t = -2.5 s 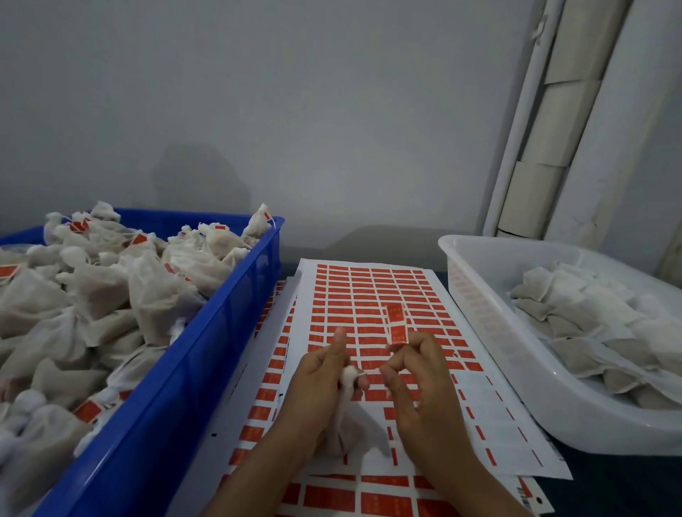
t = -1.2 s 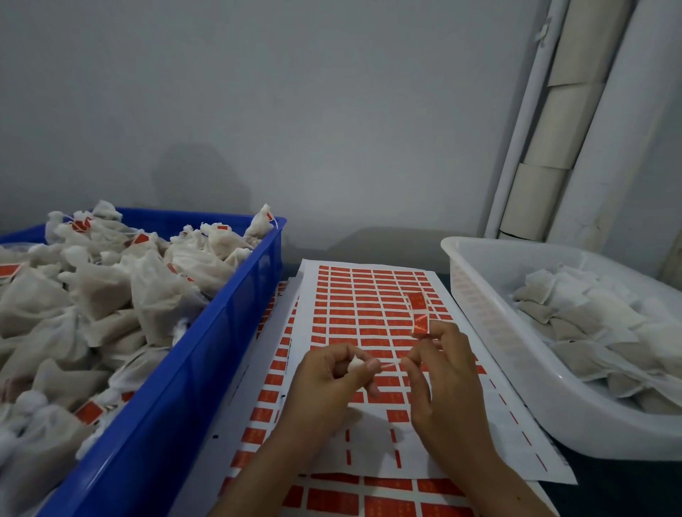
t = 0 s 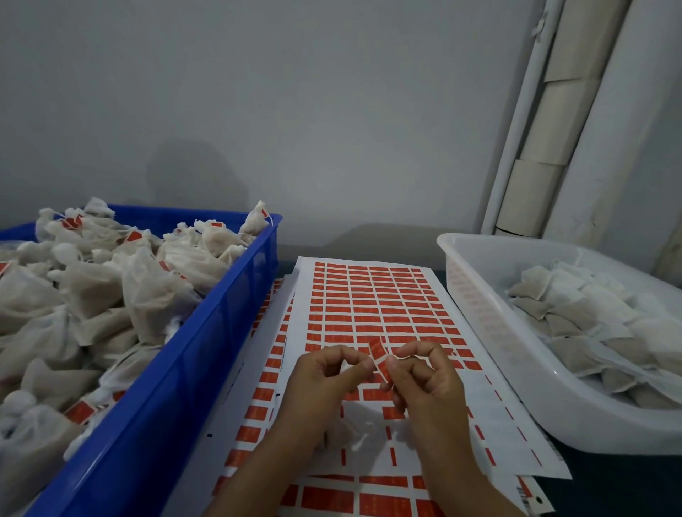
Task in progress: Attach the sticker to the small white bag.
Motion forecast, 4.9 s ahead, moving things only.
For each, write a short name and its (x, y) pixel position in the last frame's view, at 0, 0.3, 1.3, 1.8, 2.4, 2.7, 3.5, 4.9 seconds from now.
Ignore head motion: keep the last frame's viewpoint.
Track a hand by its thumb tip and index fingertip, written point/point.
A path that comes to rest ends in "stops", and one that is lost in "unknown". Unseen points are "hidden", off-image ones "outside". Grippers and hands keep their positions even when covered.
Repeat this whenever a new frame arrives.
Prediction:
small white drawstring bag: (343, 426) (343, 427) (340, 429) (332, 419) (334, 420) (336, 424) (333, 422) (325, 425)
red sticker label: (379, 359) (382, 361) (378, 358) (367, 358) (371, 365) (374, 366) (372, 365) (366, 364)
left hand: (371, 356)/(375, 365) (372, 357)/(377, 364) (363, 356)/(374, 362) (363, 352)/(363, 360) (367, 358)/(369, 374) (371, 360)/(371, 374) (369, 359)/(370, 371) (357, 354)/(360, 361)
right hand: (388, 353)/(392, 349) (385, 355)/(391, 354) (380, 362)/(391, 354) (390, 361)/(387, 332) (396, 349)/(380, 355) (387, 353)/(382, 372) (386, 359)/(382, 354) (376, 368)/(378, 336)

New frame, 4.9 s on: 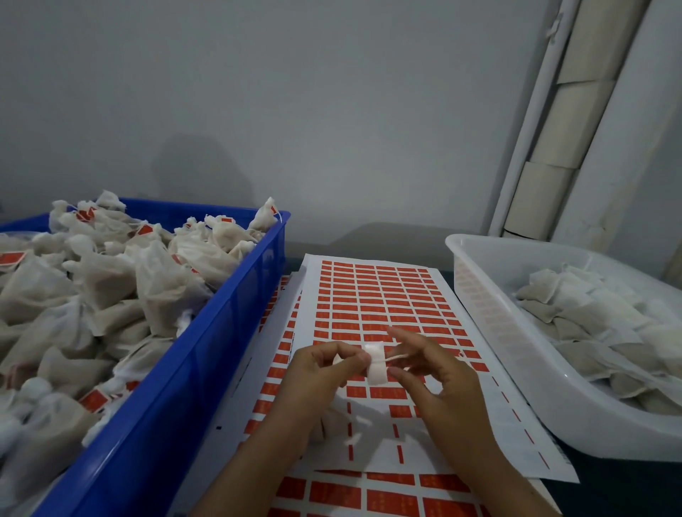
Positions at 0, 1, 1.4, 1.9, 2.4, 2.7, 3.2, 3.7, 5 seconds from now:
small white drawstring bag: (332, 421) (333, 424) (336, 424) (338, 424) (340, 425) (342, 424) (350, 423) (357, 421) (341, 408)
red sticker label: (375, 362) (379, 361) (384, 363) (386, 369) (385, 369) (388, 364) (383, 366) (387, 370) (402, 364)
left hand: (365, 352)/(369, 359) (371, 358)/(369, 361) (377, 363)/(375, 369) (380, 367)/(379, 372) (381, 367)/(382, 372) (380, 357)/(384, 365) (383, 363)/(383, 376) (389, 368)/(387, 378) (344, 423)/(341, 406)
right hand: (385, 366)/(388, 334) (384, 366)/(384, 366) (391, 361)/(389, 365) (387, 363)/(389, 368) (386, 364)/(390, 368) (389, 362)/(392, 366) (386, 361)/(401, 348) (385, 363)/(384, 388) (408, 354)/(388, 380)

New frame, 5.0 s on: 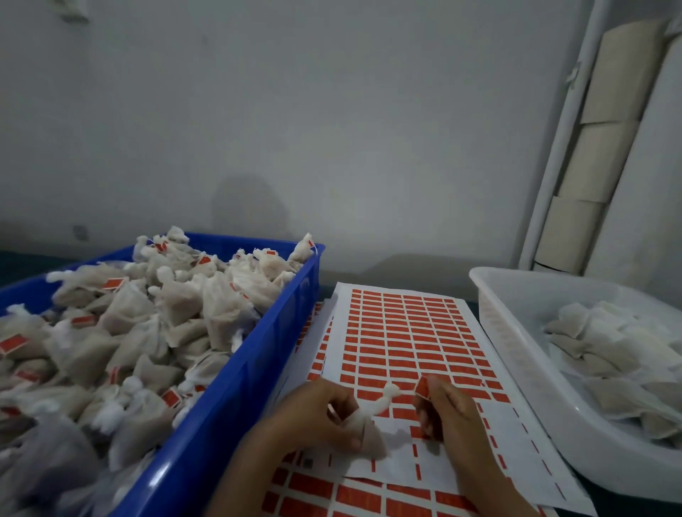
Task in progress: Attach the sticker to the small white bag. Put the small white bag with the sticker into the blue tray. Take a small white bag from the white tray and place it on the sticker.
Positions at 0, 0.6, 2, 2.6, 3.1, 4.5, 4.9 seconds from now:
small white drawstring bag: (365, 423) (341, 286) hidden hidden hidden hidden hidden
red sticker label: (422, 388) (353, 275) hidden hidden hidden hidden hidden
small white drawstring bag: hidden hidden hidden hidden hidden (617, 320) (496, 298)
left hand: (368, 438)/(365, 422) (332, 290)/(333, 302) (394, 365)/(398, 367) (407, 374)/(408, 379) (410, 370)/(407, 374) (408, 367)/(406, 370) (403, 361)/(404, 363)
right hand: (427, 379)/(409, 402) (434, 366)/(408, 400) (435, 370)/(422, 386) (517, 267)/(509, 277) (620, 358)/(616, 361) (641, 305)/(647, 309) (515, 271)/(514, 276)

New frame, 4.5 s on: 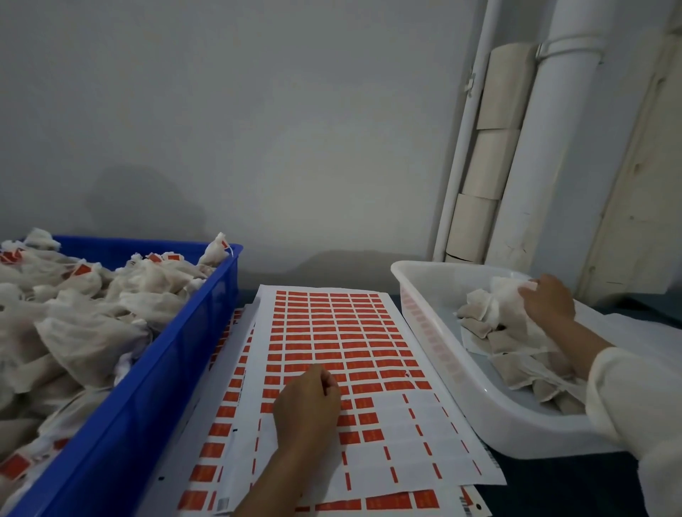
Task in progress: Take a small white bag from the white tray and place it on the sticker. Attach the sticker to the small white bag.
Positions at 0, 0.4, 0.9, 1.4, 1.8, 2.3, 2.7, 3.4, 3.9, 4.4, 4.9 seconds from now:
small white drawstring bag: (511, 302) (415, 292) (350, 378) (363, 382) (344, 371) (347, 391) (336, 399) (324, 393) (305, 385) (333, 401) (337, 405)
left hand: (336, 370)/(333, 374) (330, 364)/(331, 367) (337, 370)/(317, 359) (366, 366)/(371, 368) (342, 357)/(329, 354) (367, 376)/(352, 363) (354, 368)/(348, 367) (332, 356)/(319, 359) (310, 347)/(305, 353) (348, 368)/(345, 367) (356, 371)/(348, 373)
right hand: (529, 288)/(532, 290) (431, 264)/(430, 269) (362, 348)/(372, 342) (370, 344)/(367, 336) (367, 359)/(362, 357) (371, 362)/(363, 360) (365, 367)/(356, 376) (372, 365)/(373, 371) (362, 363)/(355, 366) (344, 379)/(347, 386) (350, 377)/(350, 382)

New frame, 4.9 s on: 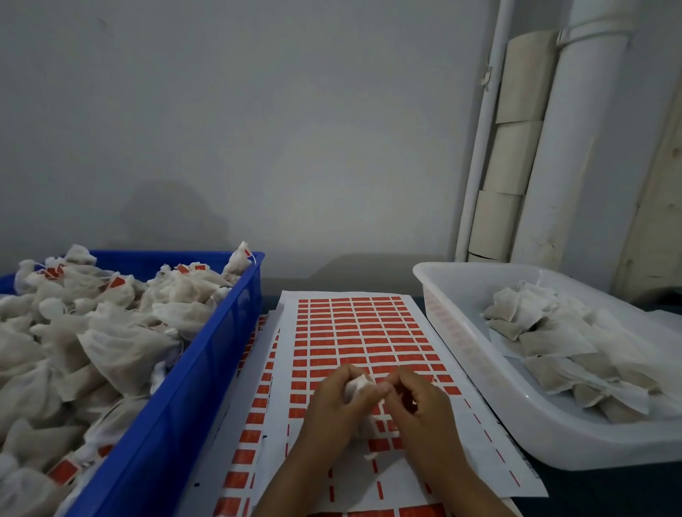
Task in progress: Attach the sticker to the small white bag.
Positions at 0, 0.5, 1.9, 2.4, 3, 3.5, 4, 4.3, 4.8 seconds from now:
small white drawstring bag: (364, 410) (364, 401) (370, 420) (370, 426) (373, 429) stops
left hand: (382, 376)/(375, 378) (356, 360)/(373, 368) (378, 377)/(371, 378) (374, 381)/(360, 377) (380, 384)/(372, 377) (387, 385)/(376, 379) (388, 385)/(376, 377) (385, 386)/(373, 374) (376, 386)/(372, 372)
right hand: (377, 382)/(376, 387) (380, 380)/(371, 375) (377, 384)/(371, 388) (379, 386)/(382, 392) (386, 381)/(381, 387) (384, 380)/(380, 387) (389, 376)/(379, 380) (380, 380)/(373, 372) (379, 386)/(375, 385)

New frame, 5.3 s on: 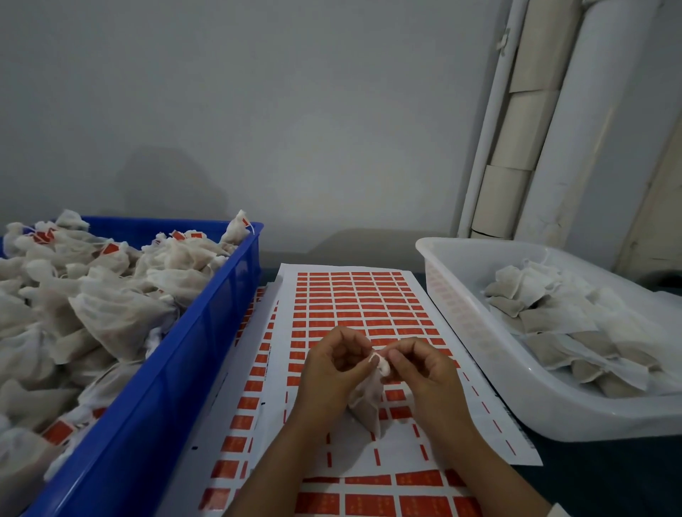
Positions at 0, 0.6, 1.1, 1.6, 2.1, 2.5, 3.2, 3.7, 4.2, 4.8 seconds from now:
left hand: (378, 355)/(373, 346) (379, 363)/(371, 351) (378, 359)/(382, 358) (395, 372)/(383, 362) (375, 351)/(381, 352) (376, 350)/(379, 354) (367, 346)/(371, 354) (377, 357)/(380, 361) (382, 359)/(384, 365) (373, 354)/(372, 364)
right hand: (388, 351)/(379, 353) (385, 358)/(378, 361) (383, 356)/(386, 357) (389, 353)/(391, 343) (377, 362)/(372, 350) (382, 363)/(388, 364) (393, 354)/(398, 360) (374, 368)/(366, 364) (376, 366)/(382, 373) (377, 362)/(388, 376)

